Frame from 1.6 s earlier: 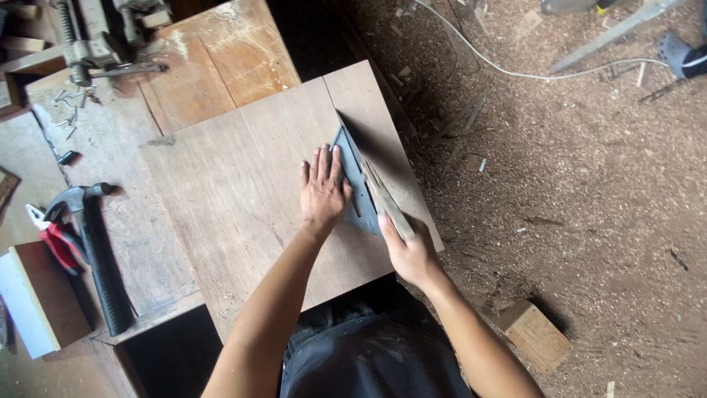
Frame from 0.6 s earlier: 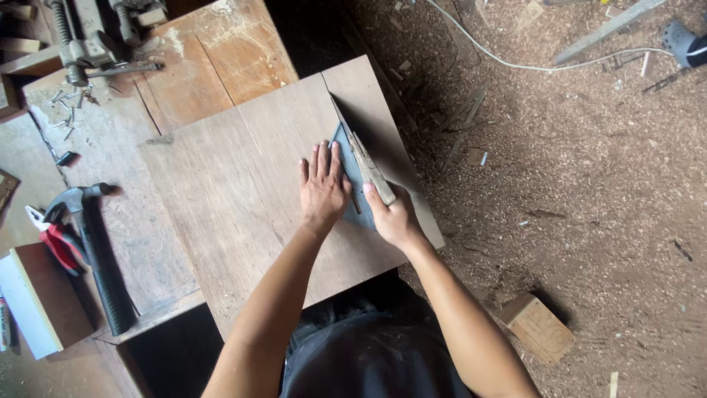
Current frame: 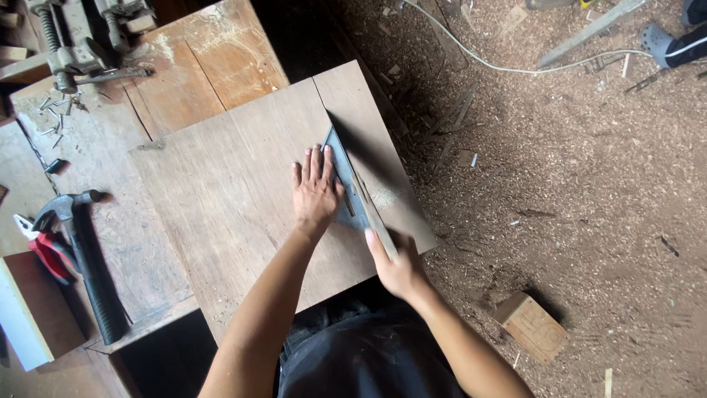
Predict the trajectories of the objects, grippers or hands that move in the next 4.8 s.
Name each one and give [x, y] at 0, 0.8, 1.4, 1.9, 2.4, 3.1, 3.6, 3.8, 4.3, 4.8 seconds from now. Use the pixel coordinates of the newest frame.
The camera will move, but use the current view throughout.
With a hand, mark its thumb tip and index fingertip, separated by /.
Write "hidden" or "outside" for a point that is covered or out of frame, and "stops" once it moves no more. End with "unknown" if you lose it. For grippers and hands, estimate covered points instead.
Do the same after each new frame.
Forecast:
hand saw with wooden handle: [365, 199] [371, 208] [391, 243] [389, 237] [397, 228] [374, 211] [352, 159] [353, 156] [362, 183] [390, 239]
right hand: [369, 233]/[373, 255] [382, 249]/[383, 267] [409, 306]/[411, 325] [406, 302]/[409, 321] [423, 287]/[419, 304] [388, 256]/[383, 261] [359, 189]/[353, 192] [360, 187]/[358, 202] [370, 217]/[369, 231] [409, 299]/[411, 319]

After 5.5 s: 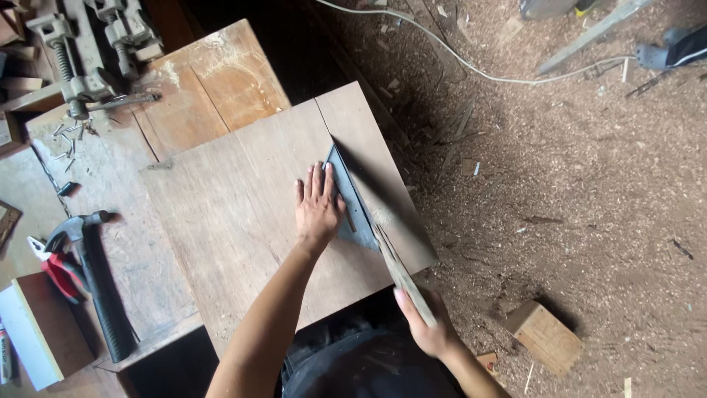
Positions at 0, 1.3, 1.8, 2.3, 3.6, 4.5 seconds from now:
hand saw with wooden handle: [382, 239] [350, 176] [381, 235] [384, 246] [352, 171] [353, 173]
blue-grey triangular speed square: [347, 205] [341, 197] [347, 203] [345, 200] [342, 191] [343, 190]
right hand: [400, 290]/[403, 307] [356, 210]/[356, 225] [392, 274]/[395, 294] [402, 302]/[408, 327] [364, 203]/[367, 223] [361, 206]/[363, 222]

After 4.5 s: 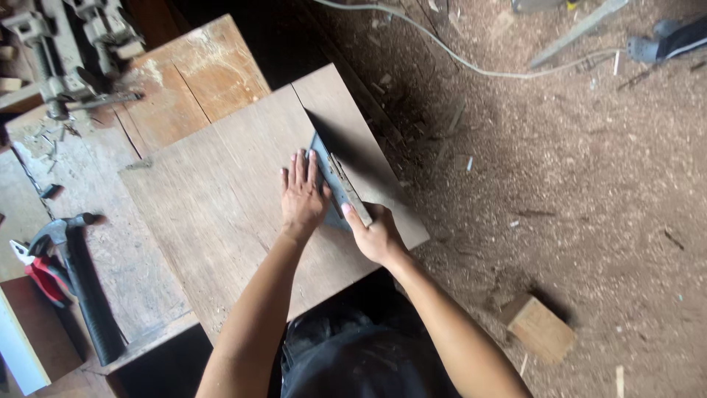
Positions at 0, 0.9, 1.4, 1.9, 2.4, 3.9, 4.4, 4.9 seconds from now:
hand saw with wooden handle: [338, 174] [361, 211] [374, 240] [399, 231] [324, 148] [336, 163] [387, 248] [383, 232]
blue-grey triangular speed square: [330, 191] [334, 197] [328, 186] [324, 195] [324, 195] [330, 212] [332, 215] [330, 210]
left hand: [325, 184]/[309, 150] [325, 186]/[311, 151] [319, 179]/[303, 145] [314, 185]/[297, 155] [315, 185]/[297, 154] [324, 204]/[310, 169] [324, 203]/[312, 170] [320, 200]/[308, 166]
right hand: [346, 207]/[349, 223] [374, 254]/[375, 273] [400, 301]/[411, 326] [432, 285]/[422, 295] [328, 173]/[332, 179] [341, 190]/[342, 202] [411, 309]/[419, 334] [408, 283]/[413, 304]

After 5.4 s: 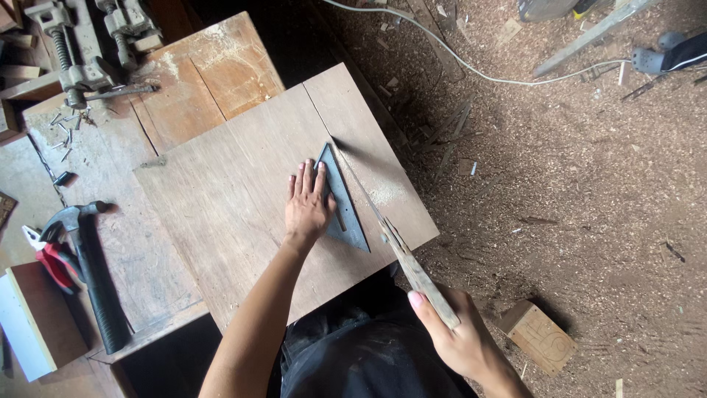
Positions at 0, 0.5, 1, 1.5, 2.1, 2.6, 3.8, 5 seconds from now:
hand saw with wooden handle: [393, 238] [355, 175] [398, 242] [345, 159] [343, 154] [400, 241] [355, 163] [394, 231]
right hand: [416, 292]/[421, 317] [357, 199]/[355, 202] [419, 300]/[422, 320] [349, 178]/[349, 165] [347, 178]/[348, 194] [424, 290]/[427, 311] [362, 190]/[363, 210] [418, 278]/[423, 303]

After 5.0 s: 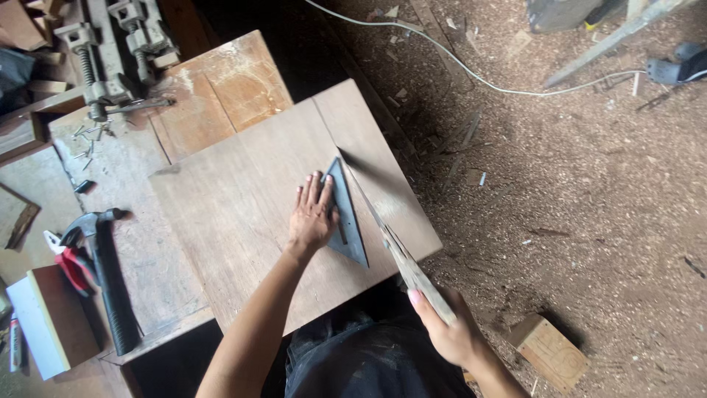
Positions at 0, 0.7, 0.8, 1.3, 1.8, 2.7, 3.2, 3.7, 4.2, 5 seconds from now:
hand saw with wooden handle: [393, 243] [385, 222] [383, 216] [352, 156] [362, 168] [351, 156] [369, 178] [399, 228] [363, 173] [380, 208]
right hand: [416, 291]/[421, 316] [403, 274]/[410, 264] [405, 265]/[409, 256] [362, 182]/[366, 197] [371, 188]/[374, 199] [357, 174]/[362, 193] [385, 207]/[391, 233] [417, 262]/[412, 247] [371, 198]/[374, 216] [400, 248]/[395, 241]

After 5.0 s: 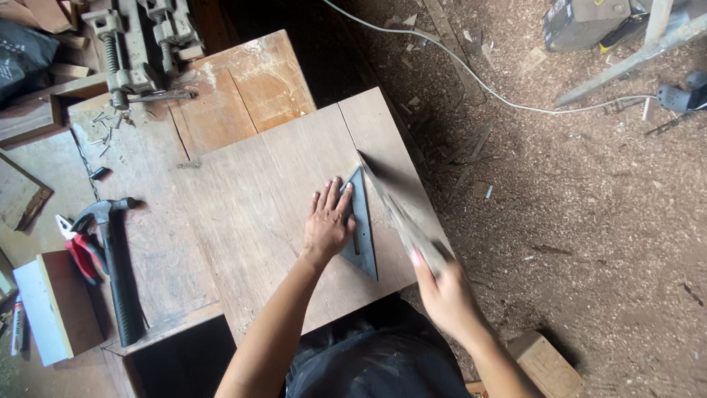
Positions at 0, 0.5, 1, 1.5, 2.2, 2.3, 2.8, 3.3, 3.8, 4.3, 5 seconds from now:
hand saw with wooden handle: [400, 218] [374, 182] [429, 244] [385, 191] [376, 170] [392, 200] [383, 185] [430, 257] [382, 181] [386, 211] [369, 199]
plywood board: [312, 214] [312, 216] [313, 216] [314, 212] [314, 216] [315, 217] [312, 217] [316, 216] [320, 217] [323, 228] [313, 230]
left hand: [350, 216]/[347, 182] [352, 218]/[349, 184] [349, 217]/[347, 183] [352, 217]/[349, 183] [351, 218]/[351, 184] [352, 219]/[350, 186] [351, 219]/[350, 187] [351, 221]/[352, 189] [355, 227]/[355, 194] [364, 234]/[362, 199] [349, 231]/[338, 198]
right hand: [419, 260]/[413, 252] [377, 202]/[379, 207] [452, 297]/[447, 278] [394, 226]/[391, 227] [382, 188]/[393, 201] [403, 235]/[400, 239] [392, 210]/[391, 220] [458, 313]/[452, 301] [386, 205]/[389, 221] [371, 242]/[370, 238] [364, 231]/[362, 237]

